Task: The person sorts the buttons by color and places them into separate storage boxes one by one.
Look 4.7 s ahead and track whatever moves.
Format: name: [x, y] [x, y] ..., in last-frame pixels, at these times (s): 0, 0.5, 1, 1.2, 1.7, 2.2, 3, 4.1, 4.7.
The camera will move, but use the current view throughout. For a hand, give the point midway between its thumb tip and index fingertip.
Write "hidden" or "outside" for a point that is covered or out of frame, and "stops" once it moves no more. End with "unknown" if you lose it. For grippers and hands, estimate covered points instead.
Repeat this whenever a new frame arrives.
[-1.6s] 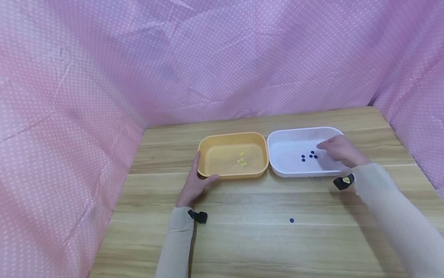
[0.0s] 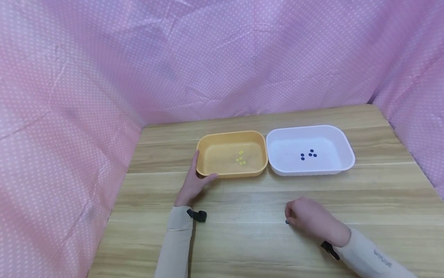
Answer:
small dark blue button: [287, 222] [286, 221] hidden hidden hidden [286, 202] [297, 185] [303, 161] [303, 153]
right hand: [288, 223] [289, 225] [291, 225] [292, 225] [289, 223] [289, 205] [299, 188] [307, 165] [307, 155]

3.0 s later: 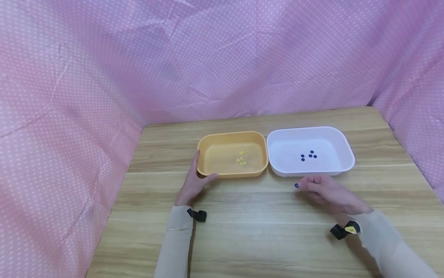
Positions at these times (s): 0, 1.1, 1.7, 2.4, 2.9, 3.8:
small dark blue button: [297, 185] [304, 162] [304, 153] [302, 148] [302, 151] [305, 153]
right hand: [300, 188] [308, 165] [308, 156] [306, 150] [307, 153] [313, 156]

